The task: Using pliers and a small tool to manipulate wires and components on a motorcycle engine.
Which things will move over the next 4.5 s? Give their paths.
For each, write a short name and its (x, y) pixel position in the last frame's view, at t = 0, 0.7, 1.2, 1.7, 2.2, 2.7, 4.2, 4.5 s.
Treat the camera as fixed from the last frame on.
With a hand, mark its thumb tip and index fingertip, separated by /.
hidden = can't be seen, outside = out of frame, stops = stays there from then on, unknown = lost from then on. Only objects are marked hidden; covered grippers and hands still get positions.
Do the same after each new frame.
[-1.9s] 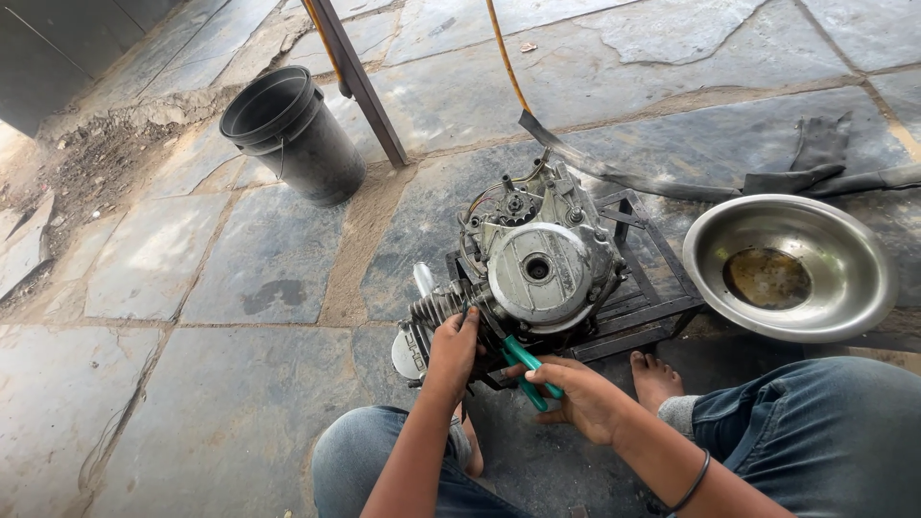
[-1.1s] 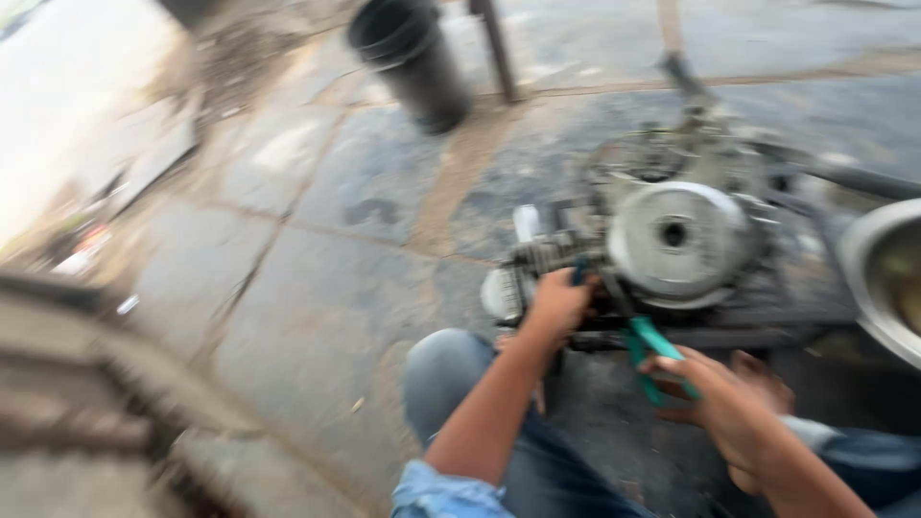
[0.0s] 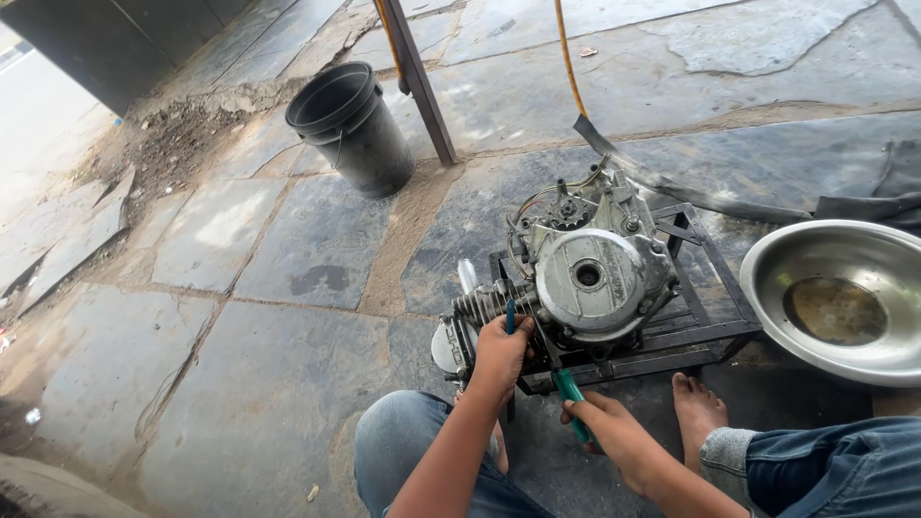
right hand: (572, 398)/(566, 420) (575, 396)/(559, 410) (576, 393)/(559, 408) (565, 403)/(558, 409) (568, 403)/(560, 397) (571, 391)/(570, 412) (566, 396)/(563, 395) (564, 395)/(561, 391)

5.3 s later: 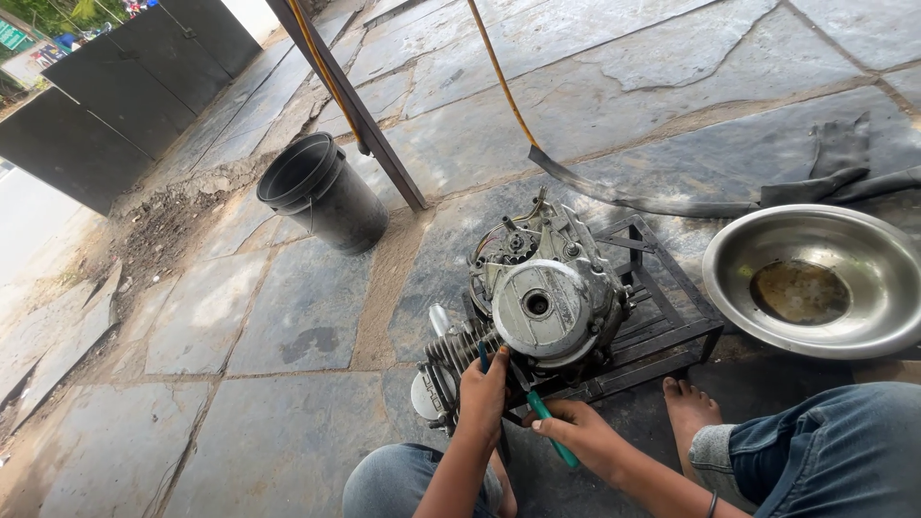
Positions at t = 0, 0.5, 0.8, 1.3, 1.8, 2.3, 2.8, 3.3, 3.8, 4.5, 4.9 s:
right hand: (538, 421)/(531, 424) (545, 417)/(543, 399) (543, 419)/(548, 394) (537, 413)/(542, 391) (536, 414)/(536, 398) (534, 414)/(541, 393) (536, 413)/(542, 393) (538, 413)/(546, 396) (537, 411)/(545, 401) stops

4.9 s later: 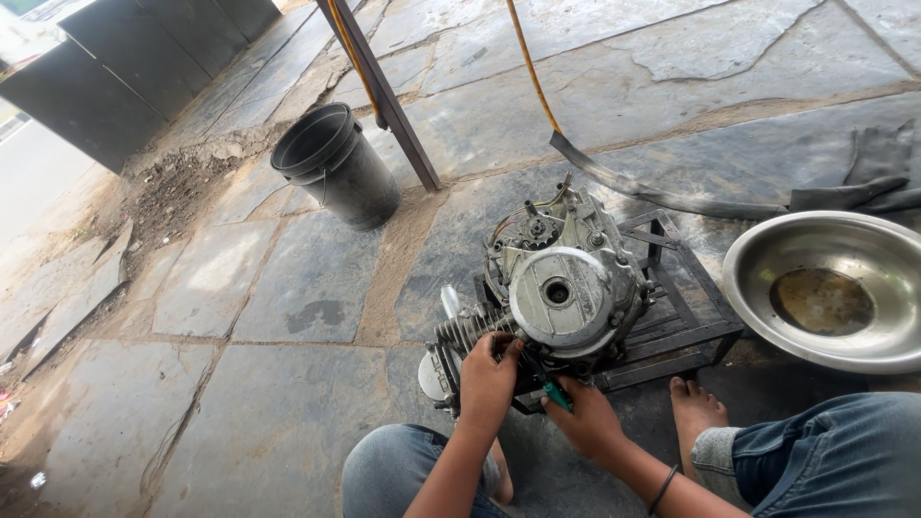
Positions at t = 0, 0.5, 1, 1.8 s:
right hand: (546, 400)/(554, 394) (547, 397)/(555, 392) (545, 398)/(552, 383) (543, 401)/(551, 368)

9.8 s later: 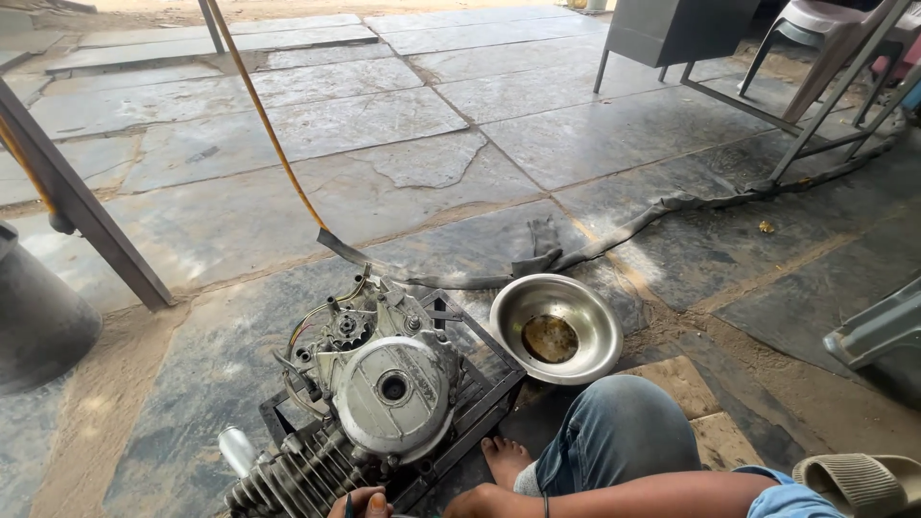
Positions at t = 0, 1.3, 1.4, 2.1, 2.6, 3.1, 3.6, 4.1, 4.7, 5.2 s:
green-handled pliers: hidden (452, 513) (455, 516) (455, 510) (458, 514) (456, 511) (458, 502) (456, 509) (459, 508) (458, 494)
flat blue blade tool: (348, 505) (371, 507) (369, 508) (368, 515) hidden hidden hidden (379, 503) (379, 504) (390, 501)
left hand: (375, 485)/(373, 490) (391, 488)/(378, 478) (389, 484)/(380, 477) (390, 500)/(373, 468) (394, 504)/(382, 470) (396, 503)/(382, 473) (400, 495)/(385, 460) (412, 490)/(385, 446) (415, 493)/(384, 449) (419, 496)/(389, 449)
right hand: (466, 509)/(457, 507) outside outside outside outside outside outside/(433, 517) outside outside outside

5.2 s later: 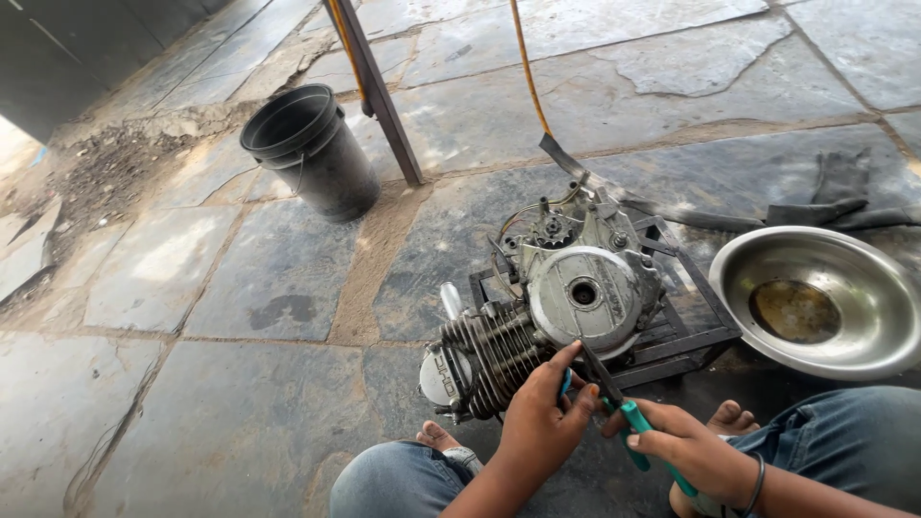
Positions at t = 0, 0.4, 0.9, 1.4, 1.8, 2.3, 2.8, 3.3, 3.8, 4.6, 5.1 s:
green-handled pliers: (627, 413) (628, 411) (628, 403) (631, 404) (647, 403) (642, 408) (645, 410) (650, 413) (648, 413) (652, 412) (674, 402)
flat blue blade tool: (566, 384) (577, 387) (561, 378) (502, 383) (452, 356) (472, 347) (484, 342) (486, 342) (490, 346) (503, 360) (568, 372)
left hand: (593, 392)/(574, 344) (603, 403)/(573, 341) (589, 389)/(567, 345) (482, 340)/(492, 323) (424, 340)/(421, 308) (479, 337)/(471, 316) (499, 343)/(489, 311) (501, 340)/(490, 315) (510, 349)/(499, 321) (527, 350)/(529, 333) (576, 366)/(579, 350)
right hand: (638, 439)/(609, 428) (641, 435)/(619, 435) (630, 427)/(611, 413) (633, 428)/(615, 413) (649, 434)/(631, 428) (646, 436)/(626, 427) (650, 439)/(630, 432) (656, 444)/(635, 437) (655, 443)/(634, 436) (654, 440)/(634, 427) (668, 430)/(645, 405)

